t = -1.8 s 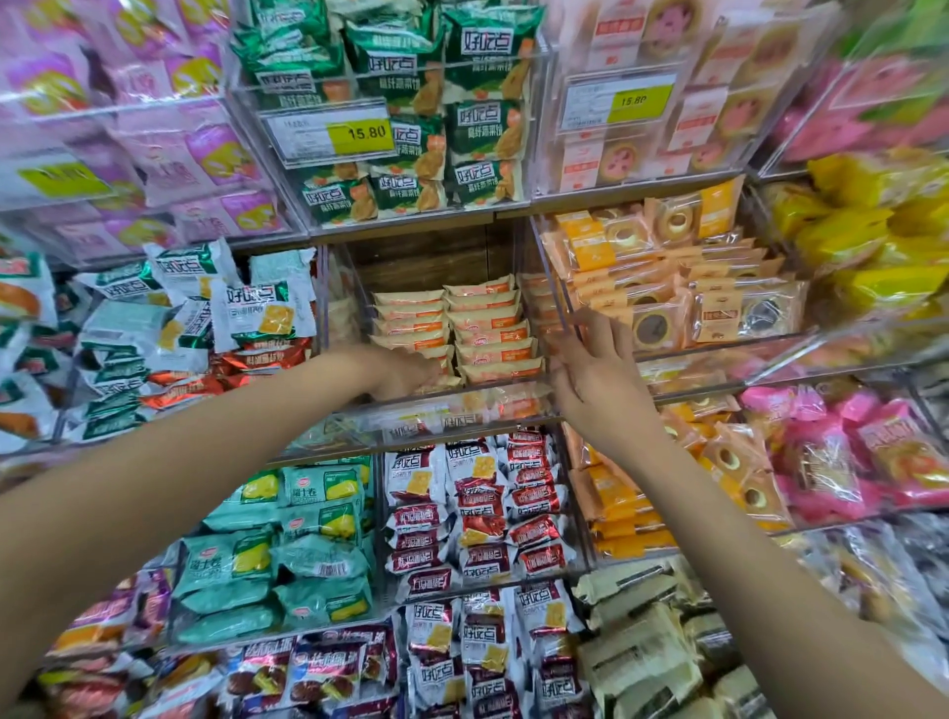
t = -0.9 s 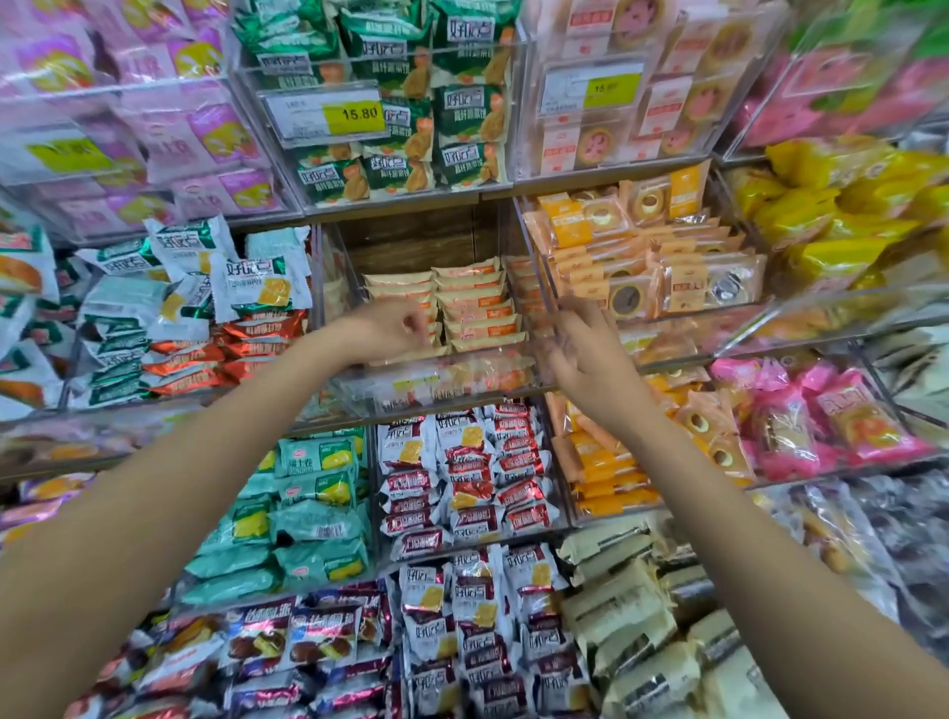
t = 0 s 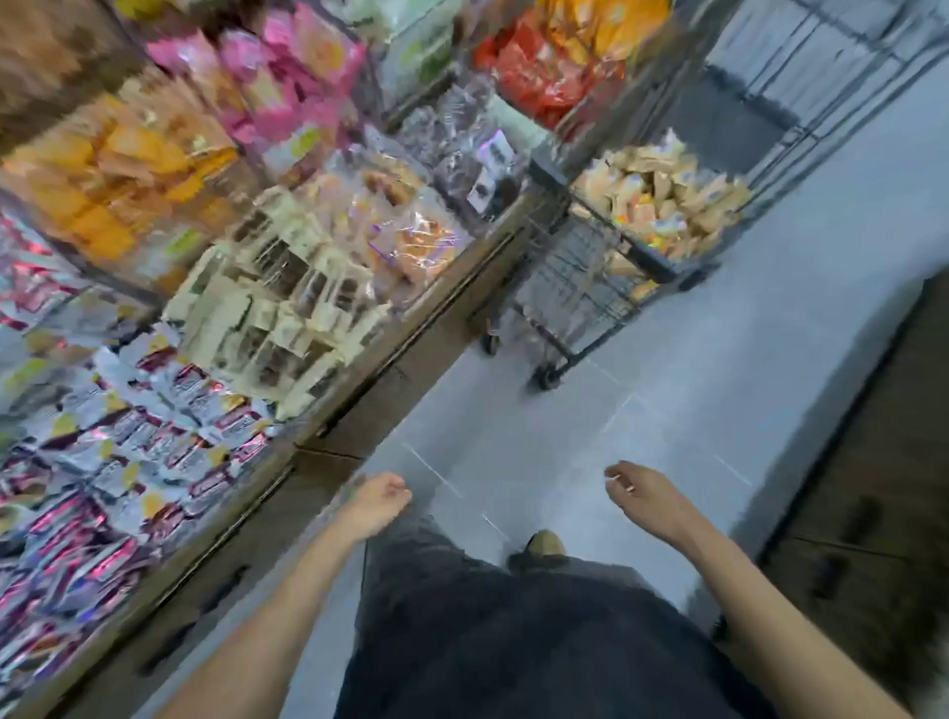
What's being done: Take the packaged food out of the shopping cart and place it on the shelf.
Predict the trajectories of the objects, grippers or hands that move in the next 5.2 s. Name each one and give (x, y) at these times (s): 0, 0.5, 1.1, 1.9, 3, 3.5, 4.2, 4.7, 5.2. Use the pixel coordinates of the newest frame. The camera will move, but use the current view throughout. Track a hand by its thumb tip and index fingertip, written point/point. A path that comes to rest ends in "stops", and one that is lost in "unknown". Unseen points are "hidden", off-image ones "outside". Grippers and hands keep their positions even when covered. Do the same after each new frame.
beige and orange Swiss roll packet: hidden hidden hidden (703, 178) (704, 150) (711, 149) (714, 130) (731, 126) hidden
beige and orange Swiss roll packet: hidden hidden (627, 182) (627, 182) (627, 182) (628, 192) (689, 124) (720, 122) (722, 136)
beige and orange Swiss roll packet: hidden hidden hidden (656, 141) (656, 141) (656, 141) (656, 141) (656, 141) (633, 182)
left hand: (410, 492)/(404, 488) (596, 390)/(591, 392) (726, 200)/(726, 210) (650, 200)/(633, 207) (689, 153)/(669, 159) (627, 208)/(614, 190) (684, 125)/(681, 134) (707, 130)/(705, 128) (636, 197)/(620, 201)
right hand: (609, 481)/(604, 480) (787, 438)/(772, 434) (815, 142)/(793, 150) (722, 165)/(715, 174) (696, 146)/(695, 141) (701, 150)/(701, 145) (706, 127)/(702, 125) (715, 106)/(698, 145) (715, 138)/(707, 148)

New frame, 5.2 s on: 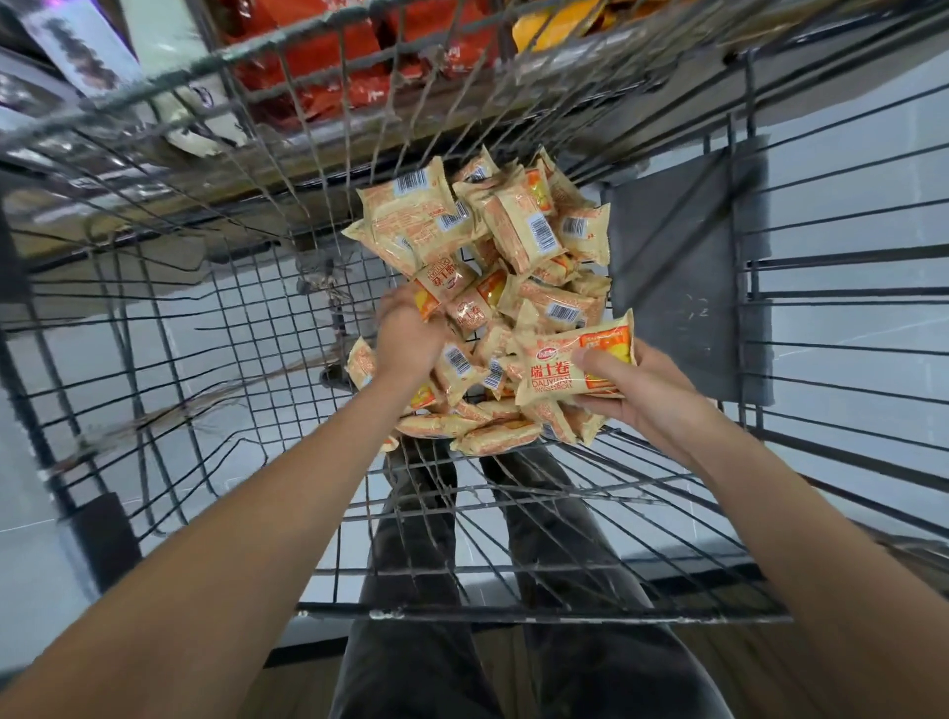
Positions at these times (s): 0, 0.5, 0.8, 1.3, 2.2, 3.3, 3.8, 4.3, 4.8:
beige and orange Swiss roll packet: (577, 362) (560, 364) (559, 357) (552, 412) outside hidden hidden hidden hidden
beige and orange Swiss roll packet: (439, 285) (443, 280) (447, 282) (368, 379) outside hidden hidden hidden hidden
left hand: (435, 307)/(422, 288) (454, 283)/(404, 276) (462, 286)/(422, 282) (410, 382)/(381, 352) outside unknown
right hand: (568, 351)/(569, 340) (554, 353)/(560, 342) (555, 350)/(558, 336) (546, 397)/(554, 374) outside unknown

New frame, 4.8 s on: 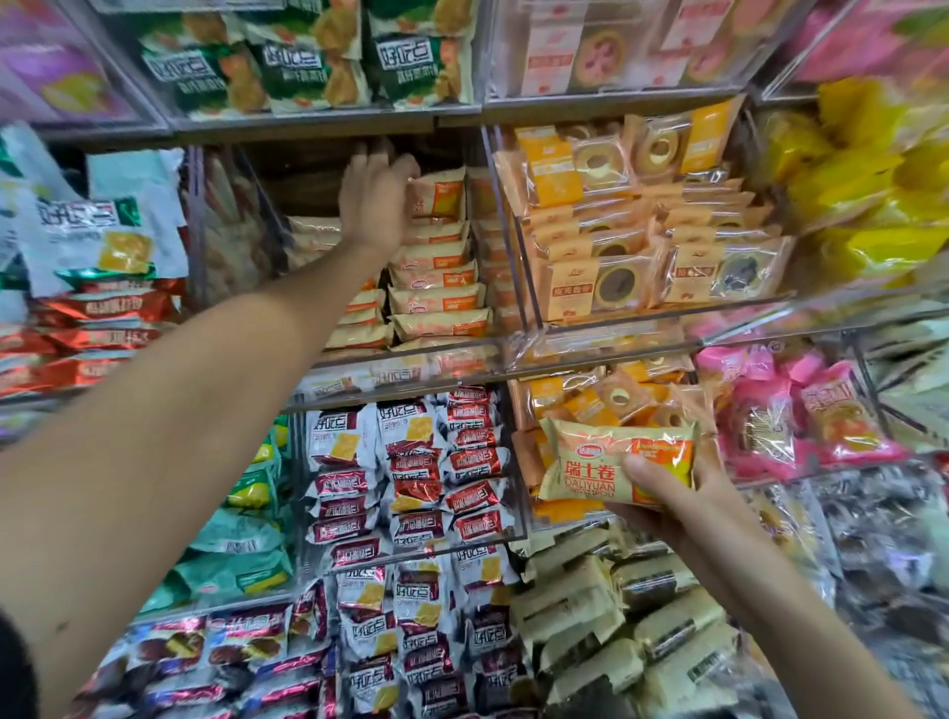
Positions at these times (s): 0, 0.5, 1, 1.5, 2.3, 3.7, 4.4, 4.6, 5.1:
beige and orange Swiss roll packet: hidden hidden (579, 503) (565, 467) (593, 463) (433, 224) (435, 247) (435, 247) hidden
beige and orange Swiss roll packet: (618, 463) (613, 447) (536, 452) (424, 210) (425, 204) (425, 204) (425, 204) (425, 204) hidden
left hand: (407, 185)/(407, 172) (458, 256)/(469, 254) (522, 492)/(519, 416) (417, 224)/(409, 188) (442, 239)/(448, 230) (426, 254)/(431, 199) (539, 335)/(560, 332) (637, 678)/(648, 662) outside
right hand: (627, 465)/(622, 438) (630, 449)/(617, 427) (602, 423)/(534, 423) (573, 456)/(561, 444) (608, 448)/(592, 437) (562, 283)/(559, 253) (610, 368)/(605, 320) (722, 627)/(696, 610) outside

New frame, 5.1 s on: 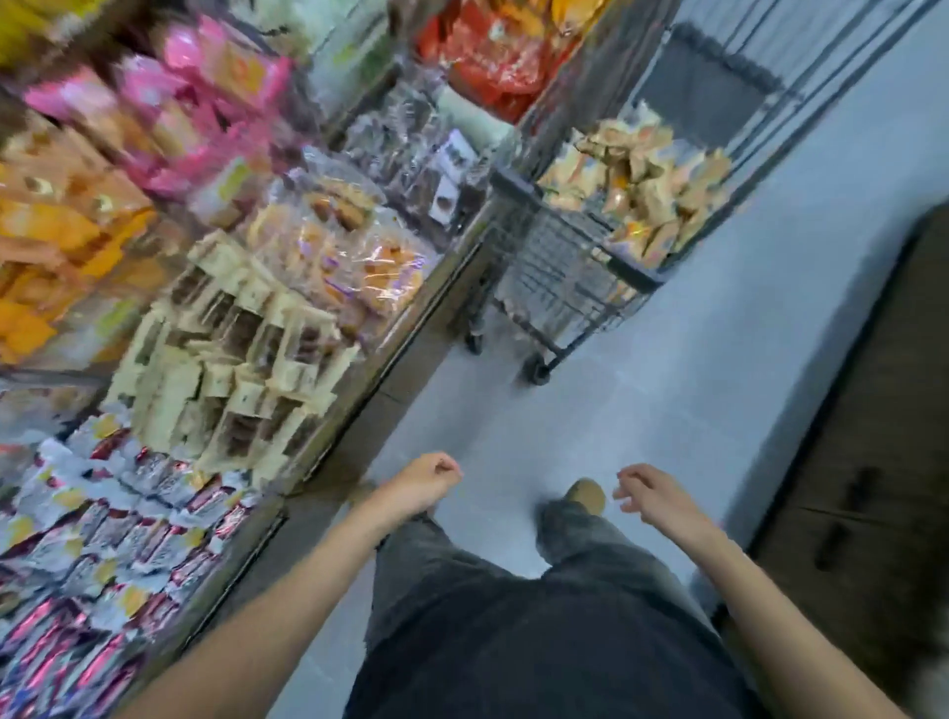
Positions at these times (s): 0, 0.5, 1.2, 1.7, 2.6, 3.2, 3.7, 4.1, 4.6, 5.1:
beige and orange Swiss roll packet: hidden hidden (717, 91) (700, 146) (711, 127) (706, 143) (703, 130) (704, 133) (709, 133) (763, 117)
beige and orange Swiss roll packet: hidden hidden (618, 192) (618, 192) (618, 192) (618, 192) (618, 192) (615, 191) (632, 176) (741, 127)
left hand: (457, 475)/(460, 481) (712, 383)/(717, 383) (645, 183)/(651, 198) (670, 198)/(660, 202) (711, 128)/(704, 120) (706, 134)/(692, 131) (632, 180)/(614, 187) (619, 198)/(601, 204) (641, 174)/(619, 183) (732, 131)/(718, 133)
right hand: (625, 484)/(612, 487) (821, 409)/(803, 411) (737, 91)/(722, 99) (711, 150)/(708, 163) (721, 123)/(704, 120) (707, 122)/(700, 140) (704, 124)/(698, 128) (704, 131)/(700, 125) (709, 134)/(701, 128) (745, 97)/(715, 137)

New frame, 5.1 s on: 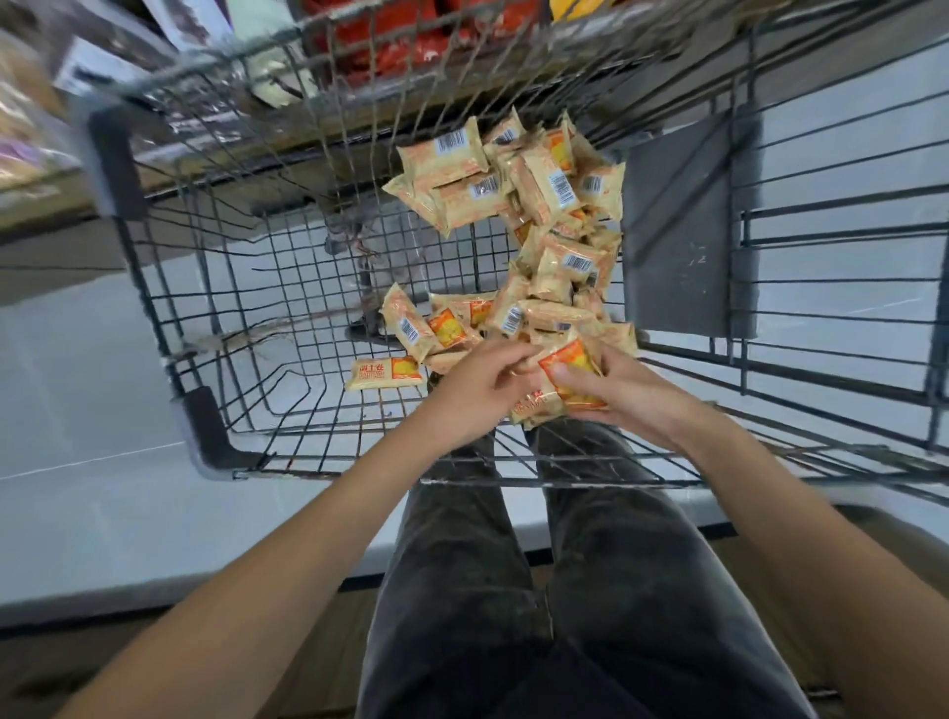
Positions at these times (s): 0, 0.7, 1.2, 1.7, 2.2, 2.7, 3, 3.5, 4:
beige and orange Swiss roll packet: (555, 375) (577, 349) (615, 320) (545, 378) outside outside outside outside hidden
beige and orange Swiss roll packet: (449, 329) (453, 337) (464, 330) (292, 518) outside outside outside outside hidden
left hand: (539, 368)/(547, 345) (452, 339)/(467, 305) (448, 304)/(449, 314) (245, 565)/(290, 489) outside outside outside outside unknown
right hand: (547, 364)/(543, 343) (566, 341)/(578, 327) (603, 317)/(604, 303) (519, 394)/(528, 330) outside outside outside outside unknown

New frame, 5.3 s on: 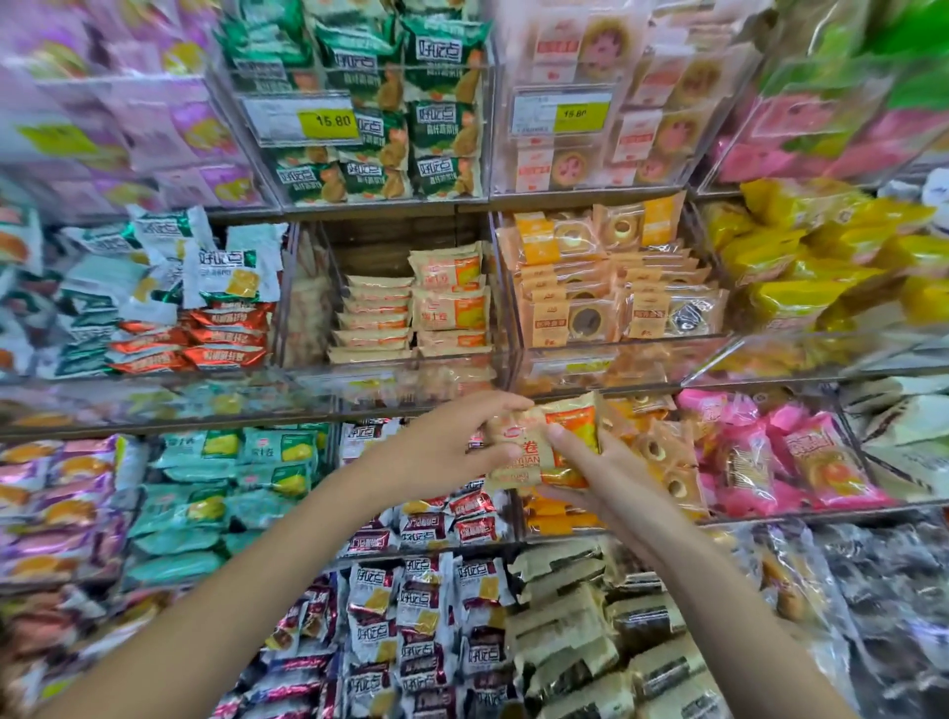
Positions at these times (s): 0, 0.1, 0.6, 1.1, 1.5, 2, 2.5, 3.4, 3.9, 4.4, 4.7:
beige and orange Swiss roll packet: hidden (551, 468) (571, 444) (567, 429) (492, 290) (464, 337) (464, 337) (455, 343) (455, 343) (455, 343) (465, 343)
beige and orange Swiss roll packet: (544, 440) (535, 438) (459, 318) (458, 304) stops
left hand: (521, 443)/(536, 406) (515, 448)/(529, 419) (437, 325)/(444, 309) (454, 294)/(453, 273) (483, 311)/(484, 272) (464, 342)/(466, 321) (461, 336)/(463, 322) (445, 284)/(432, 290) (424, 273)/(426, 271) (468, 343)/(469, 330) (457, 346)/(466, 330)
right hand: (548, 428)/(537, 415) (543, 420)/(527, 413) (580, 426)/(572, 421) (578, 430)/(570, 413) (516, 282)/(514, 256) (529, 289)/(538, 283) stops

